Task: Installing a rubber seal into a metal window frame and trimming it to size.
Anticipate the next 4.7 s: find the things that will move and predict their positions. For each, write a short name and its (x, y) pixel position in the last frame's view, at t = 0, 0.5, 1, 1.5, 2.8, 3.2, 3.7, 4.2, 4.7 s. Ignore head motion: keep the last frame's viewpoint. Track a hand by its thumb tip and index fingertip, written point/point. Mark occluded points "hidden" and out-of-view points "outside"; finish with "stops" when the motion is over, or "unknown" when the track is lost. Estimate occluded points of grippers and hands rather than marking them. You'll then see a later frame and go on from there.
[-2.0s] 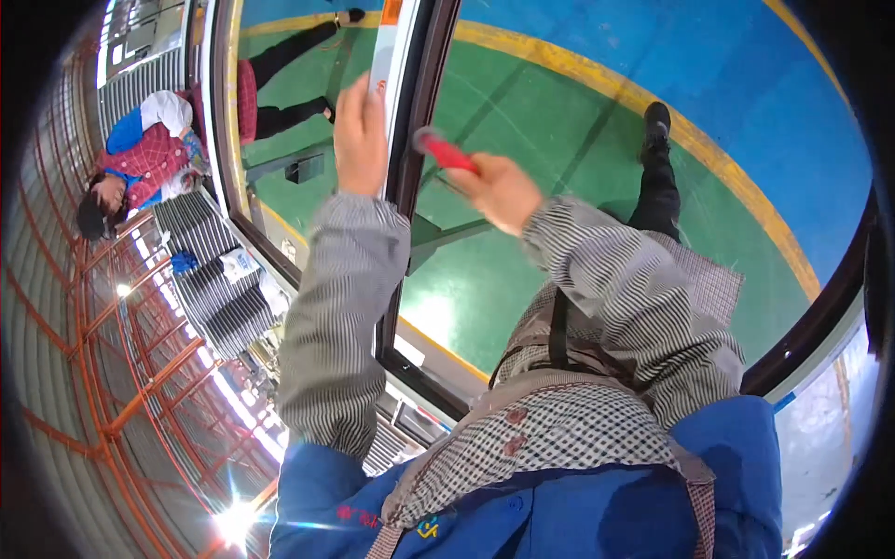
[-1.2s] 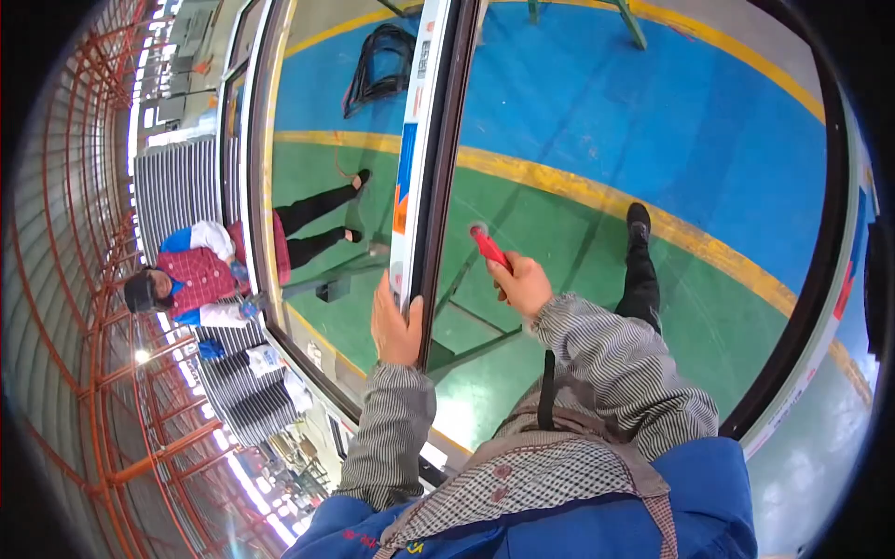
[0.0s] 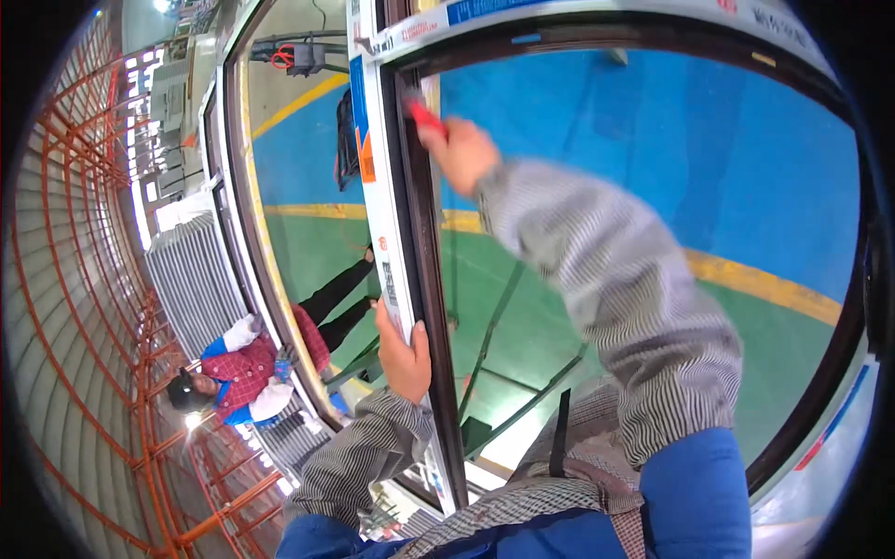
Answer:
red-handled seal roller: (427, 120) (695, 111) (678, 272) (441, 504) (457, 423) hidden hidden hidden hidden
left hand: (417, 325)/(383, 295) (438, 352)/(403, 325) (447, 409)/(420, 393) (455, 517)/(455, 504) (525, 503)/(523, 503) (472, 528)/(465, 541) (469, 526)/(466, 535) (473, 529)/(467, 533) (487, 529)/(483, 540)
right hand: (414, 118)/(433, 129) (704, 128)/(692, 142) (663, 297)/(636, 327) (437, 518)/(452, 514) (442, 427)/(447, 423) (423, 507)/(419, 512) (459, 520)/(456, 526) (465, 514)/(459, 522) (479, 522)/(471, 532)

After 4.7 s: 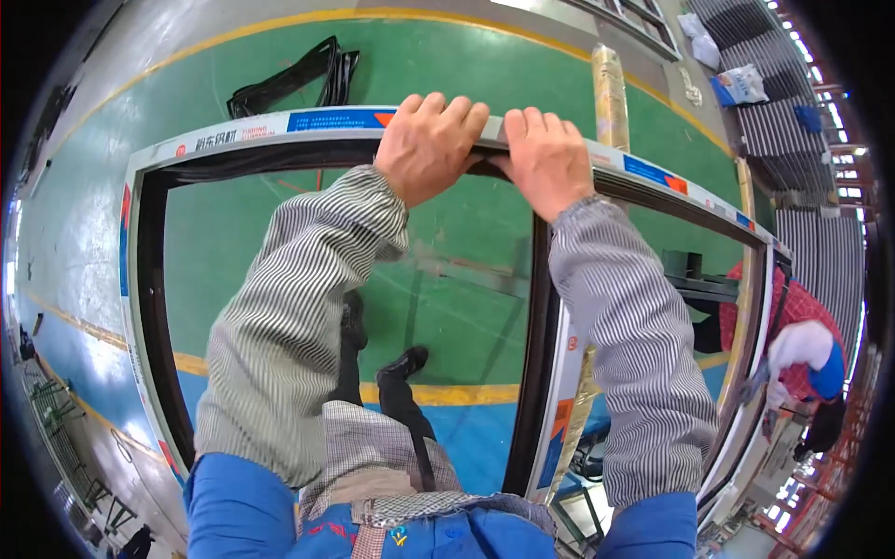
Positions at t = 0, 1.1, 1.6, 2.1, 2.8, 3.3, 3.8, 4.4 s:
black rubber seal strip: (322, 155) (275, 159) (343, 155) (324, 158) (274, 162) (249, 165) (233, 165) (220, 171)
left hand: (475, 154)/(475, 119) (369, 139)/(370, 98) (303, 158)/(298, 94) (278, 163)/(272, 101) (229, 161)/(218, 117) (209, 166)/(199, 129) (191, 163)/(180, 143) (184, 163)/(173, 146)
right hand: (501, 157)/(517, 128) (414, 155)/(414, 98) (362, 159)/(356, 98) (322, 146)/(317, 94) (254, 154)/(249, 113) (229, 159)/(225, 119) (208, 163)/(205, 124) (198, 165)/(192, 129)

